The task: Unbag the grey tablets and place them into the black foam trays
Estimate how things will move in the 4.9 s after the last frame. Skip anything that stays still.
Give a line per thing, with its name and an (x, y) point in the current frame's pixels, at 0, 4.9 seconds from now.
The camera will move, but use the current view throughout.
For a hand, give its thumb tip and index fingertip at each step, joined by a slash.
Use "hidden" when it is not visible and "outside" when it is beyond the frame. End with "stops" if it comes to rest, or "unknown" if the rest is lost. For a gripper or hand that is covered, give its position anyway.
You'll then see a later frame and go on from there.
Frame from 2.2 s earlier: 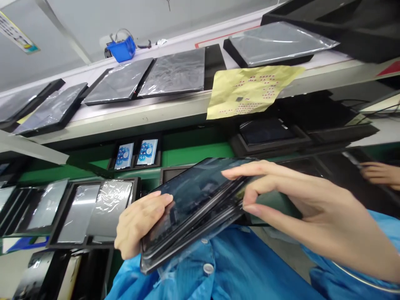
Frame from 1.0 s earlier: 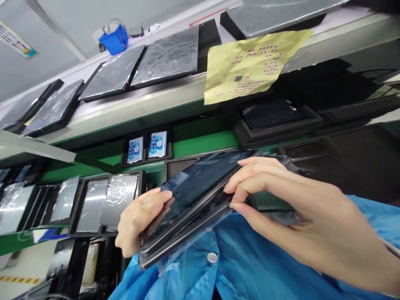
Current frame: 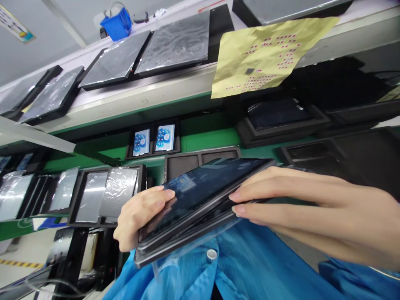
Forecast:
grey tablet in clear plastic bag: (194, 236) (143, 154)
left hand: (171, 212)/(160, 203) (96, 168)/(102, 162)

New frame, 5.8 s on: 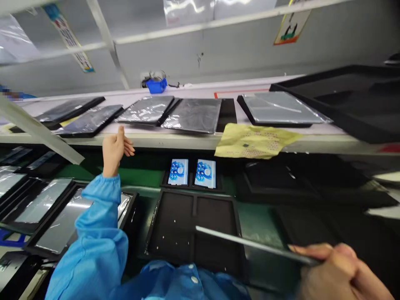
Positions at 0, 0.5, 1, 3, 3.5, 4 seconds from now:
dark-screen tablet with white labels: hidden (241, 242) (225, 247) (246, 280) (228, 282) (259, 298)
left hand: (122, 128)/(133, 144) (200, 241)/(206, 234) (199, 248)/(210, 246) outside/(168, 272) outside/(174, 283) (176, 283)/(181, 265)

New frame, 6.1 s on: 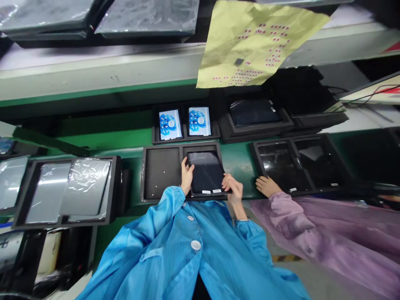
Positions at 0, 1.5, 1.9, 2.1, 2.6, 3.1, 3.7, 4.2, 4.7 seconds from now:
black foam tray: (185, 124) (183, 123) (175, 134) (179, 157) (182, 171) stops
grey tablet with blue screen film: (170, 125) (170, 125) (158, 135) (160, 161) (164, 172) (154, 167) (171, 177) (185, 180) (190, 179)
grey tablet with blue screen film: (199, 121) (199, 121) (193, 129) (199, 150) (202, 166) (211, 165) (226, 183) (236, 183) (247, 183)
left hand: (194, 164)/(189, 156) (153, 126)/(154, 128) (135, 151)/(134, 153) (131, 187)/(129, 187) (168, 168)/(158, 154) (154, 162)/(147, 145) (151, 172)/(156, 161) (165, 190)/(173, 177) (174, 191)/(170, 167)
right hand: (227, 180)/(223, 178) (221, 150)/(222, 148) (227, 135)/(220, 137) (224, 148)/(221, 147) (189, 163)/(195, 151) (201, 162)/(209, 140) (232, 177)/(233, 168) unknown

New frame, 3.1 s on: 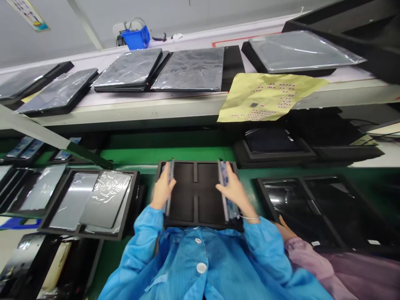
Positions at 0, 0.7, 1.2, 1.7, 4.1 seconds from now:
grey tablet with blue screen film: (169, 185) (187, 197) (203, 202) (208, 202) (240, 210)
grey tablet with blue screen film: (227, 190) (245, 212) (256, 213) (269, 215) (249, 222)
left hand: (172, 180)/(167, 164) (175, 189)/(179, 179) (191, 209)/(200, 196) (198, 210)/(194, 187) (203, 225)/(192, 192)
right hand: (218, 185)/(226, 163) (253, 205)/(254, 196) unknown

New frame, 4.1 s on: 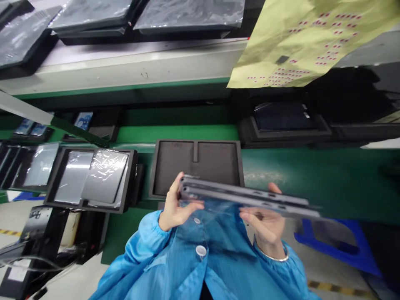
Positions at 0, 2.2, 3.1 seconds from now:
grey tablet with blue screen film: (241, 189) (239, 181) (233, 212)
grey tablet with blue screen film: (250, 203) (252, 198) (240, 231)
left hand: (201, 206)/(190, 172) (192, 195)/(188, 171) (195, 206)/(185, 169)
right hand: (239, 208)/(252, 195) (251, 209)/(274, 188) unknown

